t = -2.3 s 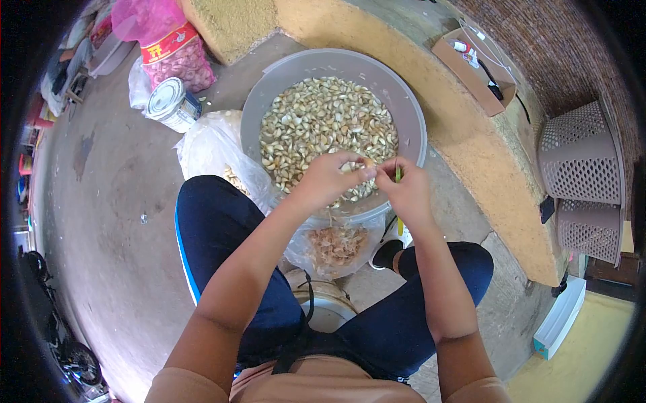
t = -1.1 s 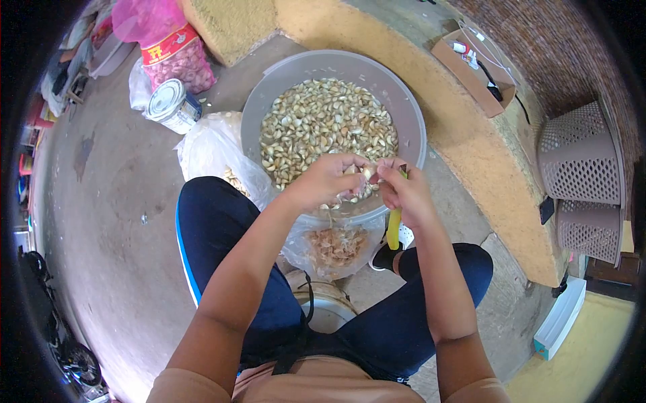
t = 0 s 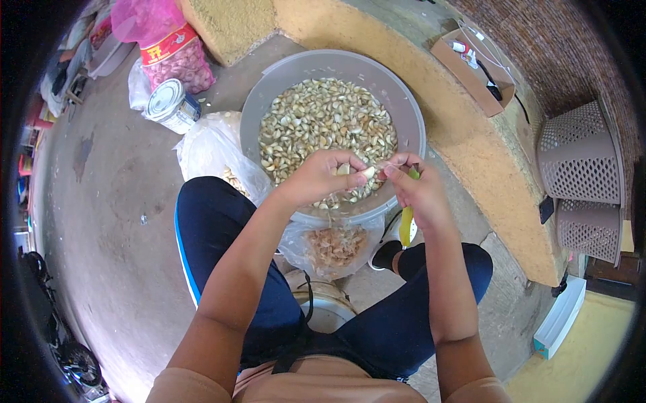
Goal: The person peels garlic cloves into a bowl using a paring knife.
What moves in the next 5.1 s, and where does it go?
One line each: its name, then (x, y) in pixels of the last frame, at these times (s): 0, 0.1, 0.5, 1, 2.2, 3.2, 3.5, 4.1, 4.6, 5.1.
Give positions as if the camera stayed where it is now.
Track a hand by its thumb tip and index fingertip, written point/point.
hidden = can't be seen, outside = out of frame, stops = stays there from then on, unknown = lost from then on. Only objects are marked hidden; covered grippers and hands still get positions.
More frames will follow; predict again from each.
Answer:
yellow-green paring knife: (408, 208) (407, 207) (405, 199) (393, 211) (397, 203) (394, 206) (397, 207) (399, 239) (397, 227) (394, 212)
garlic clove: hidden hidden hidden hidden hidden hidden hidden hidden (266, 156) (341, 168)
left hand: (366, 180)/(362, 176) (365, 182)/(362, 176) (361, 191)/(360, 182) (362, 192)/(363, 185) (363, 177)/(360, 174) (361, 180)/(359, 170) (355, 175)/(357, 164) (210, 165)/(208, 163) (269, 142)/(275, 140) (341, 156)/(340, 152)
right hand: (389, 168)/(387, 164) (382, 173)/(382, 167) (372, 183)/(373, 178) (376, 172)/(374, 176) (375, 169)/(373, 169) (377, 170)/(374, 170) (374, 175)/(372, 175) (354, 249)/(357, 246) (346, 234)/(345, 228) (368, 191)/(367, 182)

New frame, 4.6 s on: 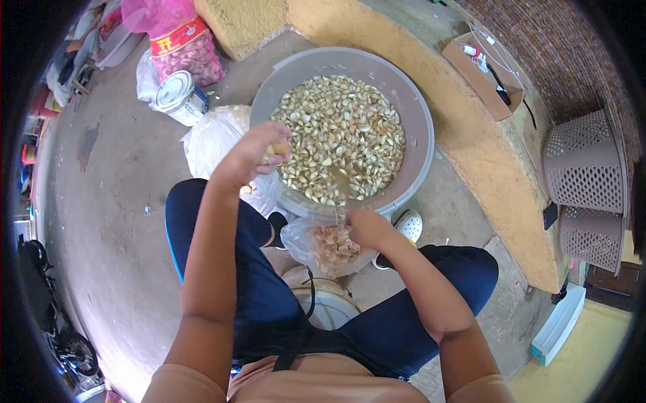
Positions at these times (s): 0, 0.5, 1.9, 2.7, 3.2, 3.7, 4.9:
yellow-green paring knife: (405, 226) (404, 210) (396, 191) (395, 180) (390, 181) (389, 185) (403, 205)
garlic clove: (279, 149) (355, 164) (377, 167) (377, 161) (375, 160) (351, 136) (385, 169)
left hand: (283, 135)/(288, 134) (355, 151)/(354, 148) (368, 167)/(375, 164) (377, 163)/(376, 157) (368, 158)/(377, 153) (349, 136)/(360, 131) (378, 176)/(382, 164)
right hand: (353, 231)/(353, 225) (379, 189)/(378, 180) (373, 176)/(388, 181) (379, 166)/(386, 180) (371, 172)/(385, 176) (368, 180)/(384, 183) (392, 173)/(383, 169)

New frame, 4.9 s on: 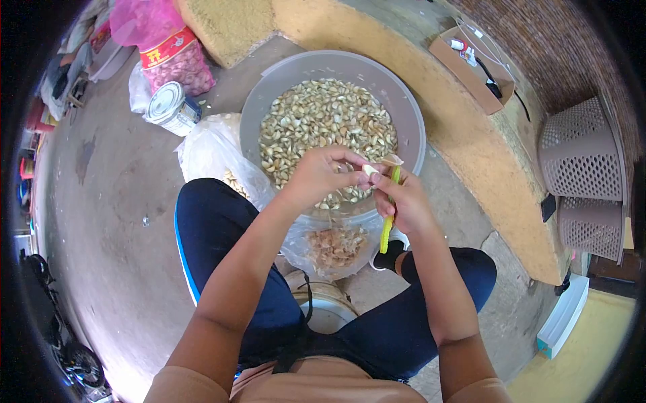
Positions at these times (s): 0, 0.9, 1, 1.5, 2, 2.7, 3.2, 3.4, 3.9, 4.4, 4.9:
yellow-green paring knife: (390, 207) (390, 204) (390, 204) (387, 207) (384, 208) (377, 213) (374, 212) (375, 211) (391, 201) (381, 204) (397, 200)
garlic clove: (369, 170) (374, 163) (372, 165) (368, 167) (373, 162) (366, 175) (371, 177) (372, 176) (387, 165) (371, 167) (384, 171)
left hand: (363, 178)/(366, 165) (356, 167)/(358, 159) (359, 165)/(364, 155) (357, 175)/(355, 168) (363, 174)/(362, 158) (356, 187)/(356, 178) (360, 196)/(370, 181) (363, 196)/(370, 184) (367, 190)/(361, 182) (359, 175)/(355, 174) (342, 222)/(338, 216)
right hand: (376, 175)/(368, 171) (384, 165)/(377, 164) (380, 167)/(375, 166) (378, 167)/(375, 168) (386, 162)/(382, 169) (371, 168)/(367, 173) (380, 167)/(371, 174) (382, 166)/(371, 171) (399, 154)/(386, 156) (372, 164)/(365, 169) (386, 161)/(381, 165)

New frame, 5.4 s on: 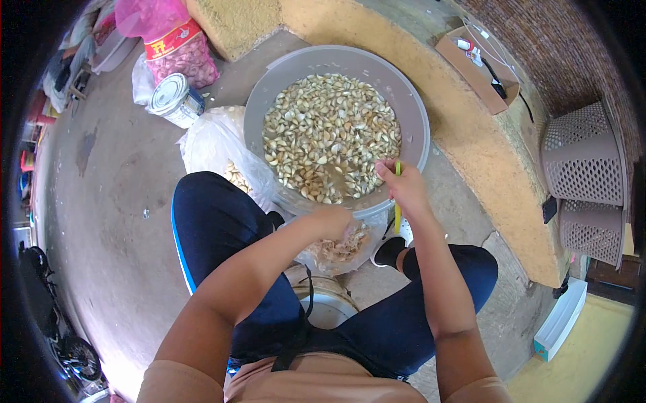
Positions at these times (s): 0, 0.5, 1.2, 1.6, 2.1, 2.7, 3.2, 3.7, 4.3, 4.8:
yellow-green paring knife: (398, 195) (388, 204) (315, 158) (406, 190) (396, 192) (399, 181) (394, 184) (389, 184) (369, 217) (401, 199)
garlic clove: hidden hidden hidden (370, 173) (373, 169) (379, 167) (375, 162) (359, 137) (371, 145) (387, 163)
left hand: (337, 236)/(343, 233) (340, 260)/(340, 258) (346, 257)/(354, 249) (373, 175)/(374, 170) (369, 158)/(379, 163) (378, 159)/(375, 163) (372, 154)/(370, 156) (348, 132)/(360, 127) (368, 144)/(369, 137) (384, 168)/(387, 156)
right hand: (377, 165)/(378, 168) (384, 204)/(389, 201) (297, 156)/(307, 158) (394, 165)/(398, 169) (378, 178)/(389, 177) (385, 169)/(396, 177) (380, 163)/(384, 175) (369, 178)/(379, 183) (371, 225)/(369, 213) (399, 163)/(386, 163)

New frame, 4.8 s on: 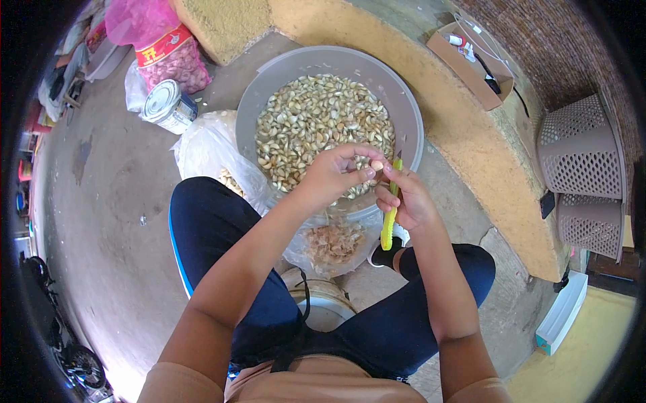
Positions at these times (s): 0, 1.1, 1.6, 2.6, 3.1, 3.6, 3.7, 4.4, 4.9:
yellow-green paring knife: (392, 201) (392, 199) (394, 201) (406, 194) (346, 186) (330, 154) (359, 161) (404, 196) (403, 193)
left hand: (374, 171)/(377, 159) (362, 160)/(361, 163) (366, 166)/(363, 164) (344, 210)/(343, 202) (339, 250)/(338, 248) (347, 246)/(357, 239) (354, 235)/(362, 223) (366, 167)/(366, 162) (360, 160)/(364, 159)
right hand: (389, 165)/(376, 165) (378, 172)/(374, 166) (381, 168)/(372, 160) (383, 180)/(378, 162) (346, 191)/(349, 187) (300, 144)/(308, 140) (327, 146)/(333, 144) (379, 179)/(380, 170) (383, 171)/(392, 167)

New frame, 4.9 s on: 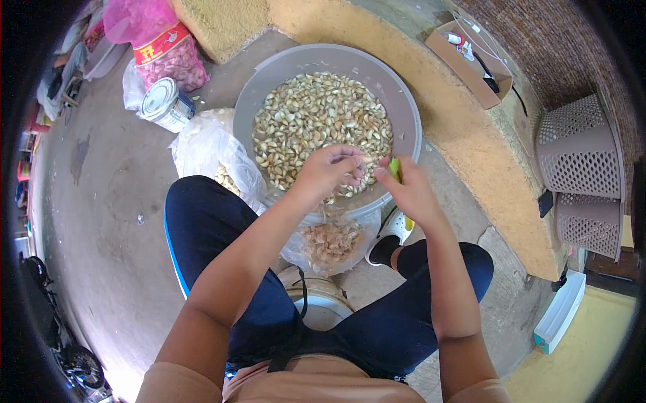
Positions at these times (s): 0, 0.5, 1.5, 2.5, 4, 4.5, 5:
yellow-green paring knife: (401, 191) (398, 192) (387, 183) (386, 185) (384, 182) (371, 208) (382, 170)
garlic clove: (361, 161) (366, 171) (366, 176) (365, 176) (358, 154) (349, 144) (350, 139)
left hand: (357, 158)/(361, 157) (358, 157)/(369, 171) (364, 162)/(369, 175) (363, 162)/(372, 175) (352, 145)/(361, 146) (340, 136)/(349, 132) (344, 138)/(350, 129)
right hand: (380, 169)/(390, 165) (370, 180)/(378, 178) (360, 184)/(378, 176) (365, 180)/(367, 186) (363, 179)/(384, 179) (360, 218)/(376, 210) (369, 174)/(375, 163)

